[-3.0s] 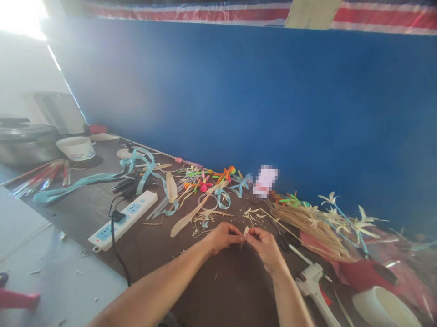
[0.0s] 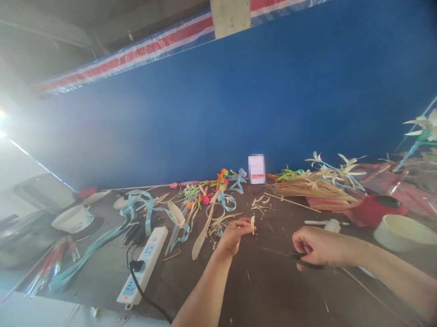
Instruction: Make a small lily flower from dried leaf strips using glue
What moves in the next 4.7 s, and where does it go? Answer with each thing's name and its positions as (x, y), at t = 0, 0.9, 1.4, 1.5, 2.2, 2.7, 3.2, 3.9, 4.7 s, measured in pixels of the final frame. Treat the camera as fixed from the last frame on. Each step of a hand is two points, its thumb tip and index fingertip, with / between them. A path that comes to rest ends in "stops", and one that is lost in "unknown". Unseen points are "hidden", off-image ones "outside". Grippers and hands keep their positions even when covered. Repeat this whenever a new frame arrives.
black-handled scissors: (295, 257) (291, 202) (297, 209) stops
right hand: (303, 267)/(309, 259) (298, 211)/(298, 208) (263, 210)/(261, 212) (261, 217)/(257, 217) (258, 220)/(257, 220) (260, 218)/(257, 218) (259, 222)/(259, 225) (260, 222)/(262, 227) (260, 224)/(262, 228)

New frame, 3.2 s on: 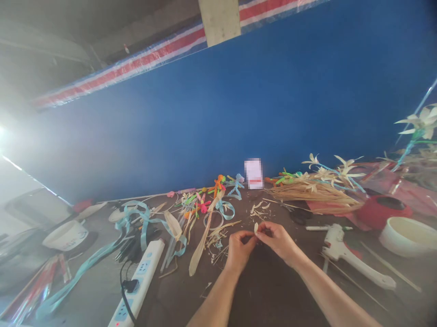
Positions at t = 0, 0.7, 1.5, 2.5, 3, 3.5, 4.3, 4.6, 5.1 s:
white hot glue gun: (343, 253) (343, 253) (343, 253) (345, 251) hidden hidden (290, 259) (283, 268) (282, 275)
right hand: (257, 232)/(258, 236) (259, 232)/(261, 238) (259, 234)/(262, 239) (355, 259)/(353, 243) unknown

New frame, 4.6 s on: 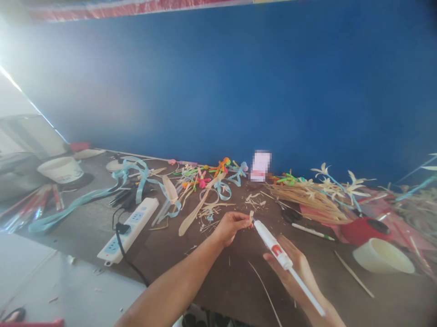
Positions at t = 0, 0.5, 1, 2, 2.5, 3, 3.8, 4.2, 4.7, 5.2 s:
small dried-leaf lily flower: (251, 216) (251, 218) (252, 219) (253, 219) (255, 222) (254, 220) (252, 216) (248, 212) (245, 208) (245, 212)
white hot glue gun: (274, 247) (272, 252) (274, 251) (278, 251) (281, 251) (304, 244) (311, 251) (316, 255) stops
dried leaf petal: hidden hidden hidden hidden hidden hidden hidden hidden (262, 202) (248, 208)
left hand: (252, 222)/(253, 221) (250, 222)/(251, 221) (250, 224)/(250, 221) (250, 226)/(251, 223) (251, 228)/(252, 224) (253, 226)/(253, 224) (253, 224)/(252, 220) (250, 220)/(249, 218) (246, 215)/(247, 214) (247, 216)/(247, 215)
right hand: (267, 254)/(274, 257) (267, 262)/(276, 260) (268, 261)/(274, 256) (271, 259)/(278, 258) (274, 260)/(283, 260) (303, 251)/(310, 247) unknown

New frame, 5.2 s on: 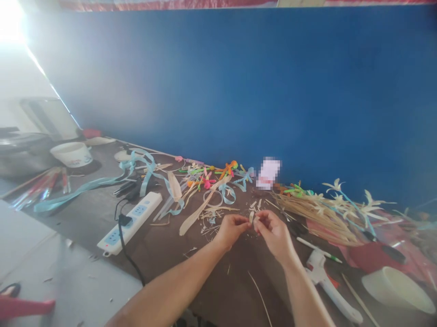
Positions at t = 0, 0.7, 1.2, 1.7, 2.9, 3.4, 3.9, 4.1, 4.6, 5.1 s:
dried leaf petal: (255, 216) (255, 220) (256, 220) (253, 223) (255, 223) (252, 226) (251, 225) (250, 224) (251, 223) (242, 217)
right hand: (258, 221)/(258, 218) (255, 223)/(255, 222) (257, 222)/(256, 220) (254, 224)/(259, 219) (256, 224)/(256, 225) (256, 226)/(255, 226) (255, 227)/(254, 229) (255, 227)/(252, 224) (255, 227)/(252, 229) (252, 226)/(248, 228)

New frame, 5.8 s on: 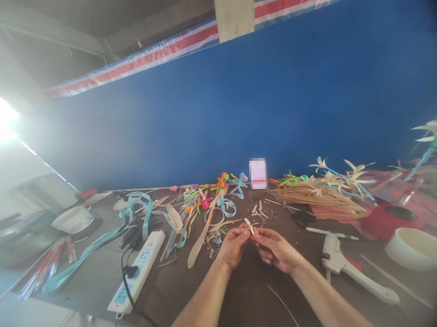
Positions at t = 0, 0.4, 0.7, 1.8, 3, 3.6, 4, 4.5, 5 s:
small dried-leaf lily flower: (249, 226) (247, 226) (246, 223) (249, 227) (239, 221) (242, 221) (247, 227) (251, 229) (256, 238)
dried leaf petal: (251, 229) (244, 225) (244, 224) (246, 226) (237, 222) (240, 221) (247, 227) (249, 226) (254, 236)
dried leaf petal: (260, 206) (260, 206) (260, 206) (260, 206) (255, 209) (253, 213) (250, 223) (257, 232) (262, 240)
left hand: (250, 232)/(254, 236) (249, 232)/(249, 233) (248, 230)/(248, 230) (249, 232)/(249, 232) (240, 225)/(243, 225) (243, 227)/(245, 226) (247, 231)/(249, 231) (251, 235)/(254, 235) (256, 246)/(258, 241)
right hand: (256, 234)/(256, 239) (255, 232)/(257, 241) (256, 231)/(256, 230) (281, 218)/(266, 219) (257, 208)/(253, 206) (253, 222)/(253, 221) (252, 233)/(257, 232) (254, 236)/(258, 234) (259, 246)/(262, 242)

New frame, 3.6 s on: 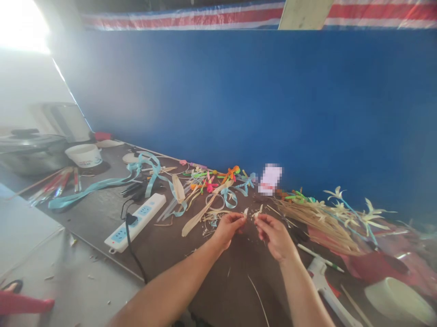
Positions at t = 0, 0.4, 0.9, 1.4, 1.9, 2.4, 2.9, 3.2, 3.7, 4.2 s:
small dried-leaf lily flower: (246, 213) (250, 220) (253, 224) (256, 233) (254, 229) (254, 230) (251, 223) stops
dried leaf petal: (244, 213) (250, 220) (253, 221) (256, 230) (254, 225) (253, 227) (248, 219) stops
dried leaf petal: (259, 211) (254, 218) (259, 228) (263, 237) (260, 232) (261, 234) (257, 223) (256, 219) stops
left hand: (246, 219)/(246, 219) (250, 224)/(249, 225) (253, 229)/(254, 230) (255, 239)/(258, 236) (255, 236)/(253, 233) (255, 238)/(256, 236) (253, 229)/(251, 227) stops
right hand: (257, 218)/(255, 218) (253, 228)/(257, 228) (255, 230)/(257, 230) (258, 240)/(260, 239) (255, 236)/(259, 236) (255, 237)/(258, 236) (254, 230)/(254, 231) (254, 230)/(253, 230) (258, 228)/(255, 230) (258, 228)/(254, 230)

